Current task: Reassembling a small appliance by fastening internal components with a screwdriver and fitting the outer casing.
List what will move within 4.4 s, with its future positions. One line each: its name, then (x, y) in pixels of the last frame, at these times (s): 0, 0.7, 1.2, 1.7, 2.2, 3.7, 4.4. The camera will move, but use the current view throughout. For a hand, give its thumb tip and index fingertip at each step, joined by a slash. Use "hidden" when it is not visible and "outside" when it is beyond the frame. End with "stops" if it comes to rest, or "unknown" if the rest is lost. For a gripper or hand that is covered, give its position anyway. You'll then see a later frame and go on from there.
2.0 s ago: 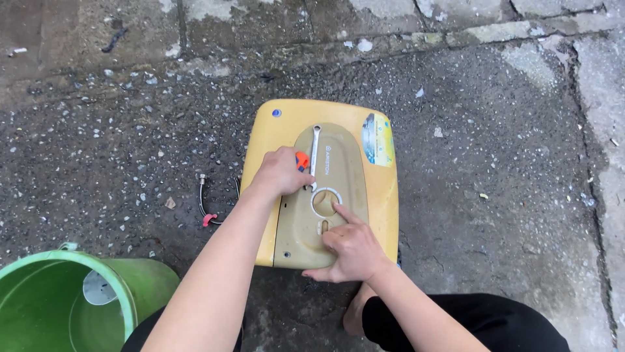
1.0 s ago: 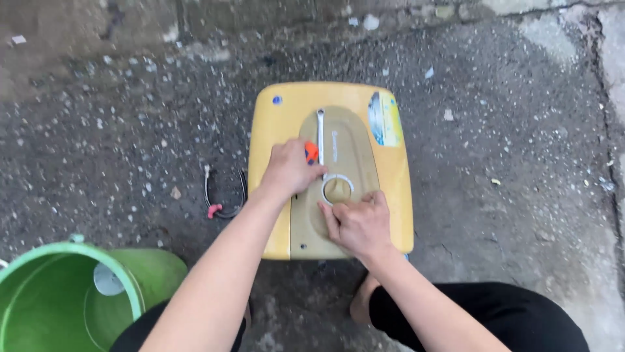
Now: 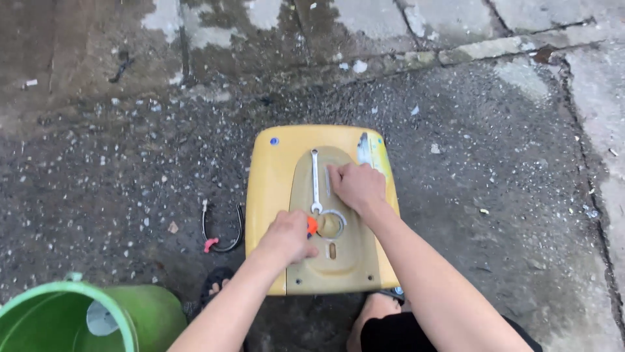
orange and blue handled screwdriver: (308, 227) (277, 256) (271, 268) (292, 245) (310, 233) (249, 270) (222, 277)
left hand: (315, 256)/(301, 227) (299, 247)/(309, 227) (305, 256)/(310, 231) (305, 268)/(294, 251) (327, 249)/(312, 233) (291, 257)/(294, 252) (283, 278)/(282, 267)
right hand: (332, 170)/(340, 188) (319, 160)/(334, 176) (326, 233)/(349, 230) (331, 218)/(354, 220) (386, 220)/(373, 232) (357, 202)/(334, 217) (351, 265)/(357, 260)

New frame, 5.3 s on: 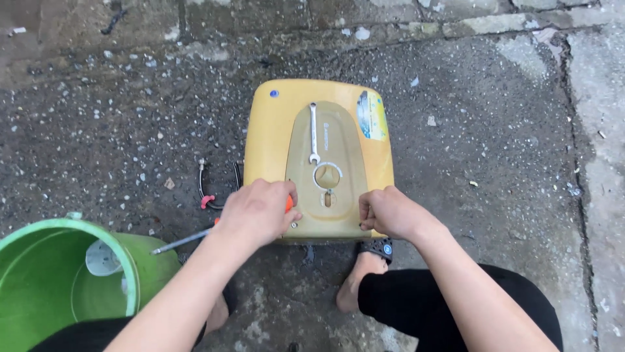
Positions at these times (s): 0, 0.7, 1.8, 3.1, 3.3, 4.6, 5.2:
orange and blue handled screwdriver: (225, 225) (241, 214) (281, 186) (285, 177) (293, 191) (299, 202) (304, 206)
small metal screw: (294, 225) (294, 225) hidden (281, 225) hidden hidden hidden
left hand: (292, 214)/(288, 207) (293, 208)/(287, 200) (310, 173)/(299, 182) (311, 184)/(290, 146) (306, 209)/(313, 162) (303, 212)/(324, 188) (310, 218)/(331, 192)
right hand: (364, 229)/(366, 225) (364, 238)/(361, 231) (344, 207)/(354, 208) (307, 217)/(324, 226) (313, 246)/(324, 231) (316, 241)/(325, 224) (315, 235)/(319, 224)

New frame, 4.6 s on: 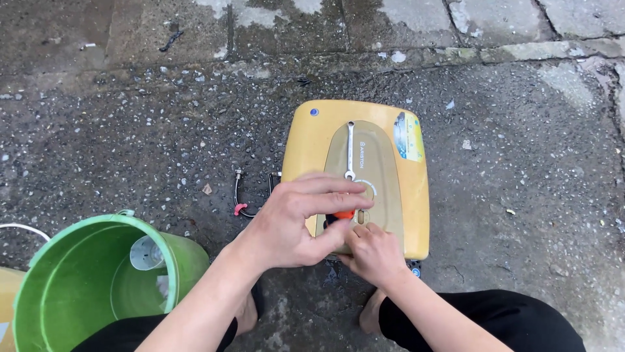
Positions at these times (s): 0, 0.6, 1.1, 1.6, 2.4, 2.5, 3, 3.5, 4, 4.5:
left hand: (343, 225)/(366, 203) (350, 232)/(372, 207) (355, 227)/(368, 206) (338, 225)/(365, 199) (342, 228)/(377, 206) (362, 239)/(376, 215) (345, 234)/(377, 210) (349, 241)/(374, 212) (354, 226)/(367, 200) (328, 221)/(364, 194)
right hand: (343, 255)/(354, 239) (344, 249)/(348, 238) (343, 254)/(351, 242) (342, 263)/(352, 231) (356, 233)/(343, 216) (348, 235)/(346, 212) (334, 248)/(340, 224) (340, 247)/(341, 225) (371, 252)/(373, 211) (360, 254)/(376, 200)

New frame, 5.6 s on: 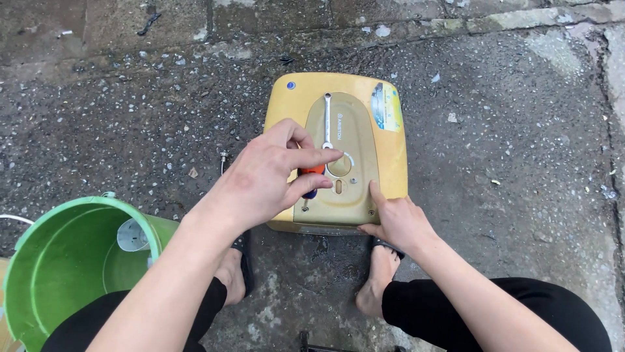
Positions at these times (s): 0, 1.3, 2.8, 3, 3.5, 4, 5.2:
orange and blue handled screwdriver: (311, 180) (312, 182) (302, 188) (319, 193) (360, 203) (359, 197) (357, 195)
left hand: (326, 183)/(336, 159) (315, 181)/(329, 157) (296, 190)/(324, 153) (304, 191)/(314, 162) (363, 197)/(367, 179) (362, 189)/(365, 173) (358, 185)/(363, 168)
right hand: (366, 231)/(375, 184) (364, 234)/(382, 182) (365, 231)/(374, 182) (371, 232)/(371, 187) (370, 232)/(375, 202) (369, 229)/(374, 199) (366, 210)/(366, 187)

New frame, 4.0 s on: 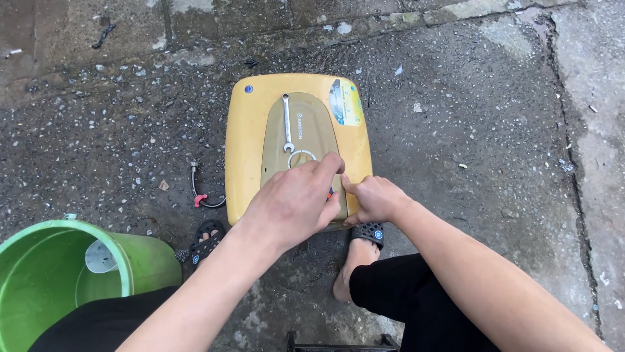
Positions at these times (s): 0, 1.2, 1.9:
right hand: (348, 226)/(351, 195) (344, 207)/(343, 184) (342, 206)/(343, 183)

